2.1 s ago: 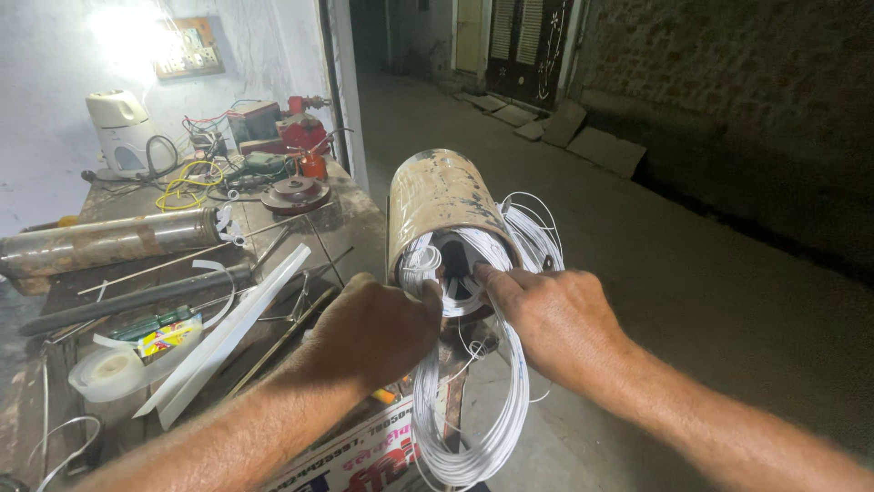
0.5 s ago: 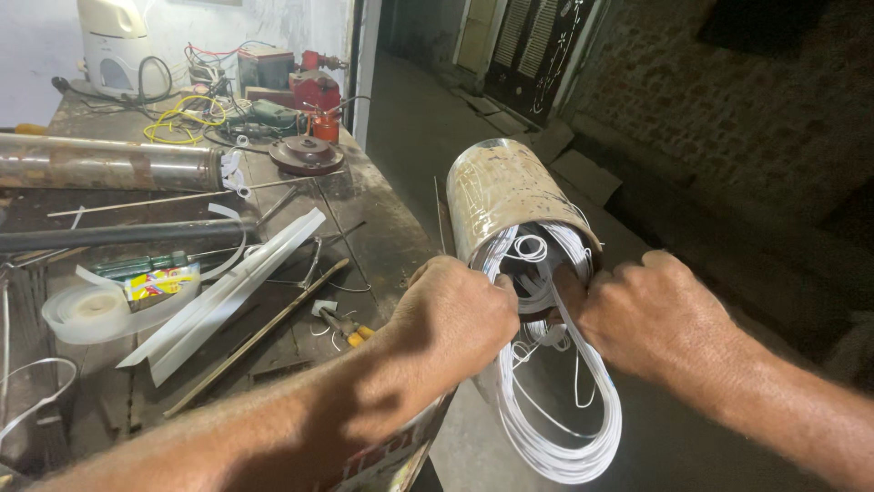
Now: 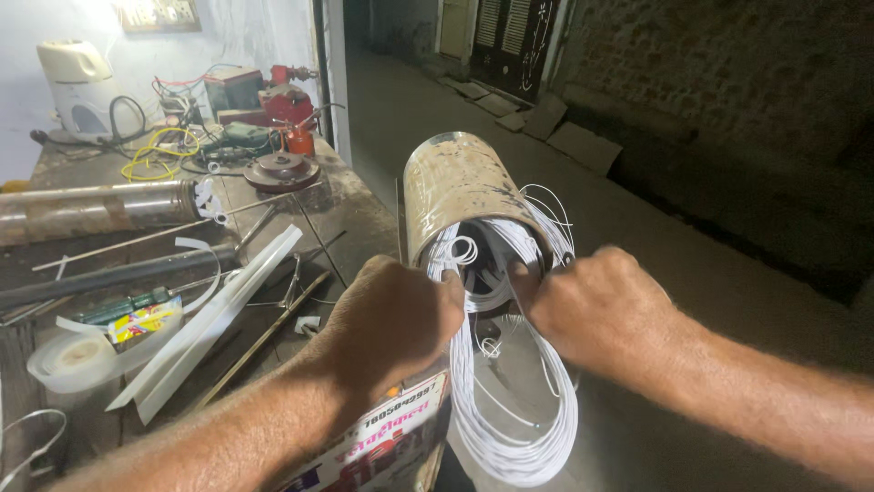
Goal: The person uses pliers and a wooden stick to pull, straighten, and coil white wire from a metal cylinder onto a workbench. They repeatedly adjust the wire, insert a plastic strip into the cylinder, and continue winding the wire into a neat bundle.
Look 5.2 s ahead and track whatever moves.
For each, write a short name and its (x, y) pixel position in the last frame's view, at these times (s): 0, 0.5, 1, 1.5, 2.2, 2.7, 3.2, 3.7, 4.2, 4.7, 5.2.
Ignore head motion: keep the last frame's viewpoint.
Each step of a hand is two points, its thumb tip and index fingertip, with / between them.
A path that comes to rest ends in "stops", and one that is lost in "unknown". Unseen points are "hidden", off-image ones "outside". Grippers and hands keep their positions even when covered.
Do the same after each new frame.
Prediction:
white wire coil: (509, 376) (487, 367) (489, 353) (492, 358) (505, 374) (541, 354) (551, 362) (509, 334) (487, 326) stops
left hand: (436, 309)/(441, 282) (417, 319)/(411, 315) (438, 314)/(442, 297) (426, 323)/(445, 285) (429, 310)/(426, 299) (463, 306)/(461, 297) (444, 317)/(432, 320) (436, 318)/(445, 302) (438, 301)/(433, 297) (431, 295)/(429, 281) (442, 308)/(449, 284)
right hand: (574, 303)/(545, 277) (539, 303)/(533, 289) (541, 310)/(514, 262) (551, 298)/(529, 272) (563, 292)/(537, 272) (550, 331)/(534, 266) (557, 286)/(561, 265) (545, 317)/(527, 265) (543, 294)/(541, 277) (536, 303)/(521, 266) (537, 307)/(527, 277)

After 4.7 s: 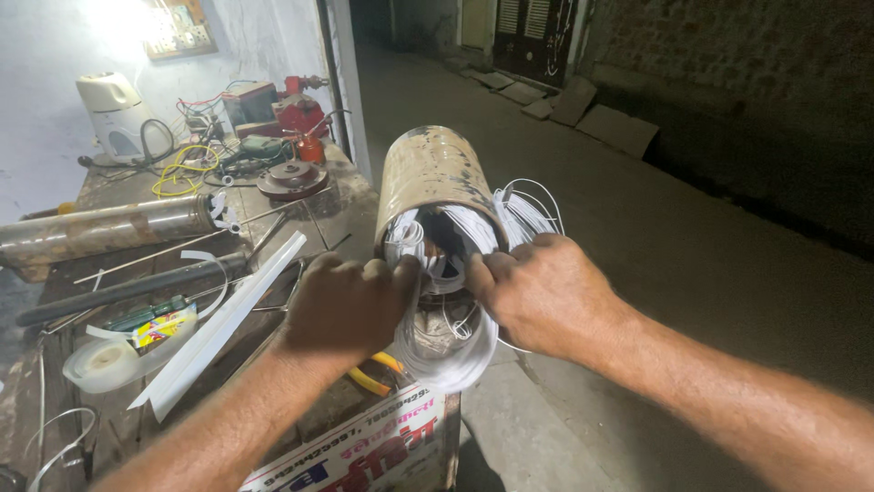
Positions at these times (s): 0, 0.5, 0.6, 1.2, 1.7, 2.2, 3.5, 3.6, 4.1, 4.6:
white wire coil: (447, 314) (449, 316) (453, 322) (469, 290) (477, 284) (527, 354) (515, 353) (527, 367) (495, 322) (485, 325)
beige metal cylinder (motor stator): (437, 191) (437, 191) (437, 191) (437, 191) (431, 181) (437, 209) stops
left hand: (399, 287)/(397, 274) (410, 299)/(417, 277) (407, 303)/(414, 283) (415, 280)/(423, 264) (430, 228)/(426, 164) (425, 269)/(432, 238) (428, 353)/(438, 310) (431, 358)/(435, 316) (434, 344)/(442, 317) (417, 347)/(423, 321)
right hand: (498, 290)/(484, 255) (497, 294)/(487, 265) (495, 293)/(492, 269) (500, 272)/(492, 247) (486, 264)/(489, 236) (535, 299)/(518, 274) (554, 301)/(522, 275) (548, 289)/(517, 261) (551, 345)/(527, 303) (501, 337)/(505, 296)

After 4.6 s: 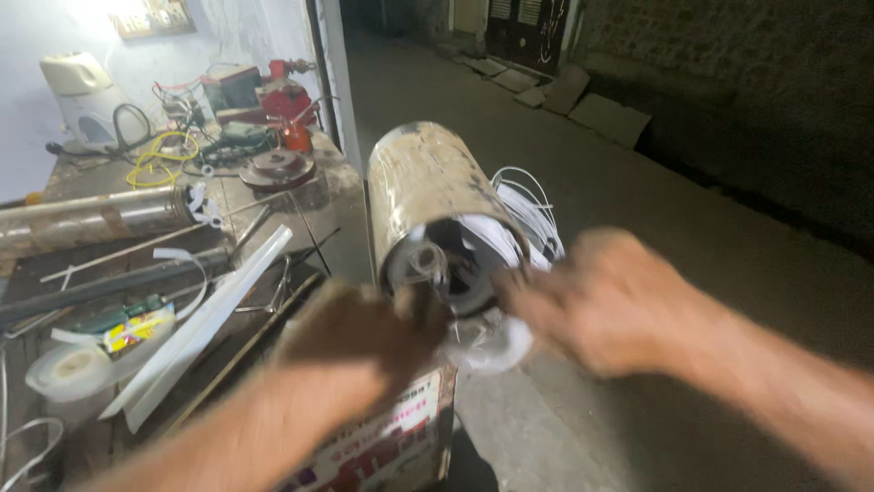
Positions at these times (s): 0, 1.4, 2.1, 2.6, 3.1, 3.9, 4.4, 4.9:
white wire coil: (485, 314) (459, 260) (489, 281) (470, 283) (486, 288) (488, 266) (481, 268) (477, 277)
beige metal cylinder (motor stator): (437, 198) (406, 175) (404, 181) stops
left hand: (413, 338)/(419, 310) (478, 164)/(467, 177) (480, 163)/(455, 193) (478, 159)/(464, 181) (478, 168)/(462, 191) (482, 156)/(465, 183) (486, 157)/(472, 178) (484, 155)/(472, 178)
right hand: (502, 327)/(506, 285) (514, 278)/(509, 258) (552, 293)/(521, 264) (503, 264)/(464, 245) (524, 260)/(506, 232) (529, 271)/(510, 248) (521, 261)/(507, 233) (532, 270)/(512, 246)

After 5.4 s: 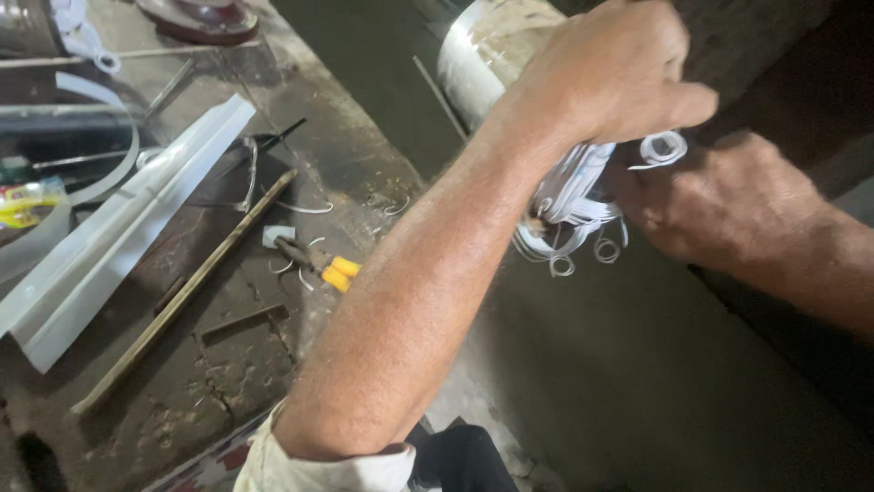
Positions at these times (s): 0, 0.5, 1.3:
white wire coil: (576, 205) (569, 197) (616, 171)
beige metal cylinder (motor stator): (526, 79) (528, 81) (656, 108)
left hand: (679, 101)/(635, 112) (669, 113)/(640, 111) (624, 176)/(584, 72)
right hand: (642, 189)/(656, 183) (631, 209)/(620, 184) (598, 237)/(613, 196)

